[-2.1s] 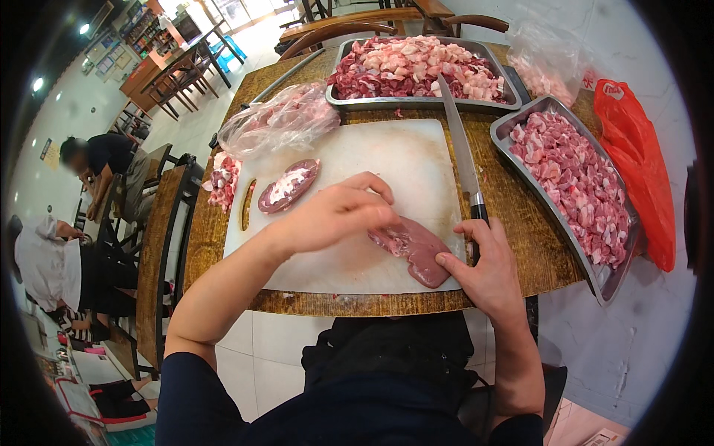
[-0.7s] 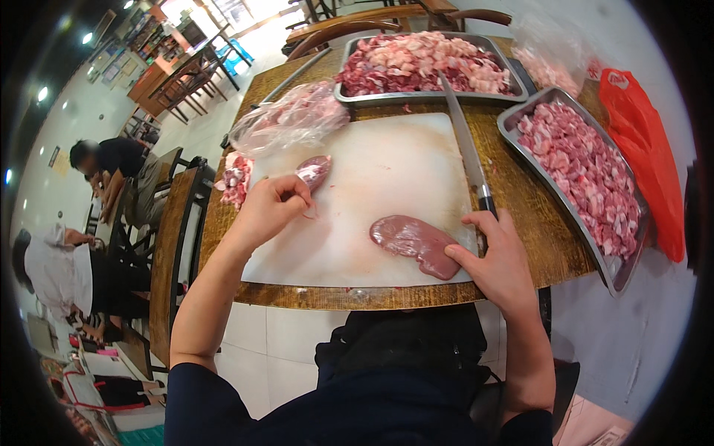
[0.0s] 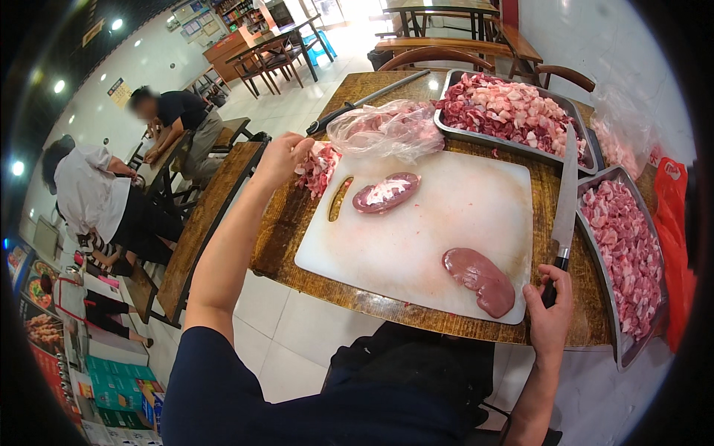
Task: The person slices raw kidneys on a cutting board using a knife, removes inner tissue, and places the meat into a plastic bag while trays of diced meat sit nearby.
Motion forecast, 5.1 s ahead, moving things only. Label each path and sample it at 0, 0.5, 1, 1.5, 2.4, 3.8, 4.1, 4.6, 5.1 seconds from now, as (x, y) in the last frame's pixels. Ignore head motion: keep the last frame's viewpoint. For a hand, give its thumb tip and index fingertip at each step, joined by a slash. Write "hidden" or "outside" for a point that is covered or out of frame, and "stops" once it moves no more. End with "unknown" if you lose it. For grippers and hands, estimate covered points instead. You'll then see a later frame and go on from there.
large kitchen knife with black handle: (566, 217) (572, 220) (586, 230) (584, 228) (573, 223) (487, 294) (480, 281) (484, 311) (476, 312)
raw kidney half: (481, 279) (481, 279) (496, 296) (506, 183) (496, 190) stops
raw kidney half: (386, 193) (386, 193) (386, 193) (402, 201) (439, 220) (443, 259) stops
left hand: (311, 142)/(307, 144) (388, 171)/(386, 164) (483, 284)/(498, 270) (484, 198)/(490, 196) (443, 201)/(441, 179) (428, 327)/(454, 275) stops
right hand: (528, 290)/(542, 271) (544, 283)/(545, 273) (558, 280)/(556, 271) (555, 278)/(553, 270) (550, 286)/(565, 255) (509, 363)/(512, 328) (504, 347)/(507, 312) (508, 377)/(511, 342) (501, 373)/(500, 338)

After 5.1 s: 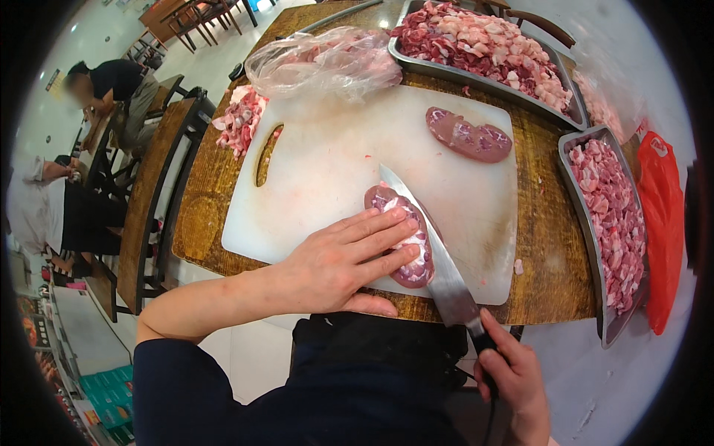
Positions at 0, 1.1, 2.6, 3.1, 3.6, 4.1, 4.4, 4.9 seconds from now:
large kitchen knife with black handle: (448, 284) (417, 283) (386, 322) (442, 313) (414, 317) (434, 297) (481, 277) (504, 280)
raw kidney half: (402, 235) (394, 227) (389, 236) (389, 236) (389, 236) (389, 236) (389, 236) (395, 255)
slice of white inner kidney tissue: hidden hidden (359, 287) (352, 256) hidden hidden hidden hidden
left hand: (391, 316)/(416, 247) (388, 317)/(411, 236) (348, 294)/(368, 276) (335, 288)/(351, 273) (317, 265)/(329, 252) (317, 227)/(328, 212) (264, 123)/(267, 112) (401, 251)/(416, 238)
right hand: (484, 356)/(480, 315) (447, 340)/(443, 297) (431, 387)/(429, 345) (470, 398)/(479, 359) (459, 399)/(464, 359) (469, 392)/(476, 349) (487, 380)/(503, 337) (498, 379)/(517, 334)

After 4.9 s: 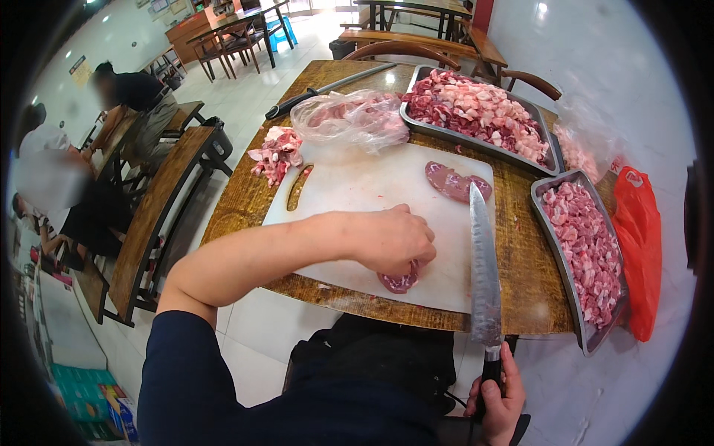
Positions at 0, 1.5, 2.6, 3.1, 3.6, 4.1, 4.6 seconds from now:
large kitchen knife with black handle: (485, 295) (438, 316) (432, 315) (423, 297) (409, 287) (422, 334) (516, 261)
raw kidney half: (398, 271) (421, 257) (422, 257) (421, 254) (416, 249) (430, 232) (425, 254)
left hand: (402, 271)/(414, 262) (387, 312)/(413, 259) (386, 319)/(411, 262) (387, 320)/(413, 262) (383, 314)/(401, 253) (425, 283)/(420, 274) (296, 117)/(299, 115)
right hand: (485, 379)/(500, 342) (457, 394)/(463, 361) (455, 383)/(455, 352) (446, 360)/(447, 327) (436, 340)/(435, 307) (466, 398)/(464, 370) (530, 334)/(531, 305)

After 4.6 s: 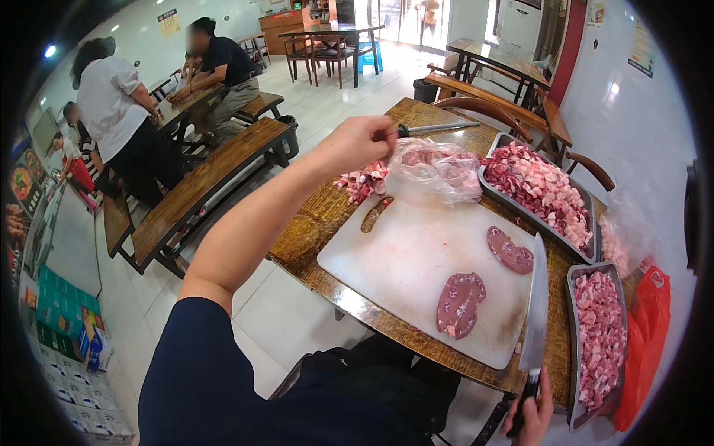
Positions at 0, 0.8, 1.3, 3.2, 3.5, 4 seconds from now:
large kitchen knife with black handle: (535, 329) (545, 286) (545, 289) (539, 258) stops
thin pink kidney membrane: hidden hidden hidden (487, 301) (479, 301) (413, 279)
left hand: (387, 151)/(390, 150) (466, 286)/(465, 279) (451, 315)/(454, 311) (488, 308)/(487, 299) (472, 306)/(479, 298) (390, 270)/(409, 264)
right hand: (530, 396)/(538, 371) (532, 349)/(550, 318) (531, 350)/(550, 319) (488, 321)/(522, 291) (488, 315)/(523, 286) (489, 312)/(521, 286)

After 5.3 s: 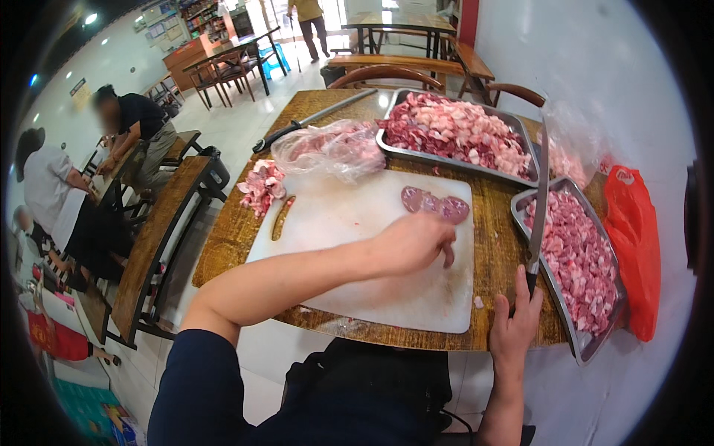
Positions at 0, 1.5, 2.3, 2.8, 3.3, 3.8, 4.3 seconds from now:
large kitchen knife with black handle: (539, 223) (536, 221) (542, 222) (542, 220) (541, 216) (424, 264) (319, 242)
raw kidney half: (446, 252) (423, 196) stops
whole raw kidney: hidden hidden (357, 187) (352, 231) (353, 233) (246, 199) (257, 201)
left hand: (435, 249)/(453, 238) (339, 152)/(348, 140) (341, 190)/(337, 168) (338, 261)/(334, 217) (343, 252)/(339, 220) (240, 193)/(233, 174) (255, 192)/(247, 183)
right hand: (499, 296)/(523, 269) (498, 297)/(521, 270) (502, 295)/(524, 268) (508, 295)/(526, 269) (511, 293)/(526, 267) (450, 329)/(456, 291) (368, 316)/(357, 280)

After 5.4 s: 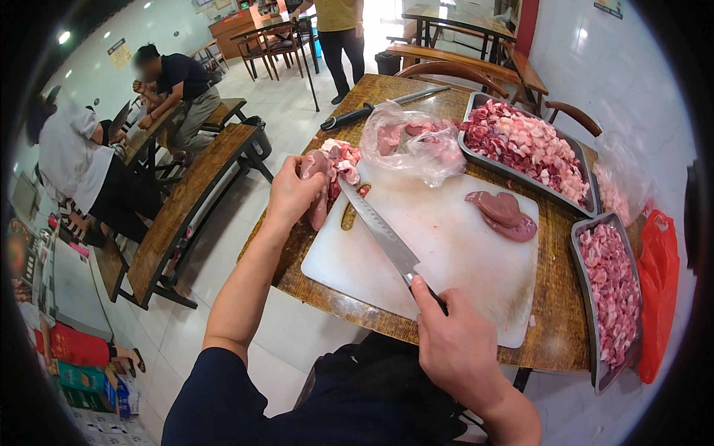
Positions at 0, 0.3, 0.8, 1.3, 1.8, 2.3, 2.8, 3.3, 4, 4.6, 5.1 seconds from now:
large kitchen knife with black handle: (388, 243) (432, 244) (545, 246) (547, 243) (547, 243) (546, 239) (547, 239) (548, 244) (546, 241) (549, 242) (550, 245)
whole raw kidney: (316, 185) (322, 185) (314, 179) (314, 163) (318, 151) (326, 149) (328, 150) (325, 152) (330, 146) (413, 221) (390, 250)
left hand: (321, 176)/(310, 166) (331, 190)/(323, 171) (324, 173)/(308, 158) (321, 157)/(313, 140) (319, 145)/(321, 130) (327, 144)/(328, 129) (327, 146)/(328, 129) (333, 146)/(330, 125) (336, 135)/(324, 113) (416, 200)/(420, 181) (383, 257)/(387, 230)
right hand: (426, 320)/(421, 284) (467, 331)/(468, 296) (538, 317)/(553, 288) (539, 313)/(552, 287) (539, 312)/(554, 284) (538, 312)/(552, 285) (538, 311)/(552, 285) (540, 310)/(554, 282) stops

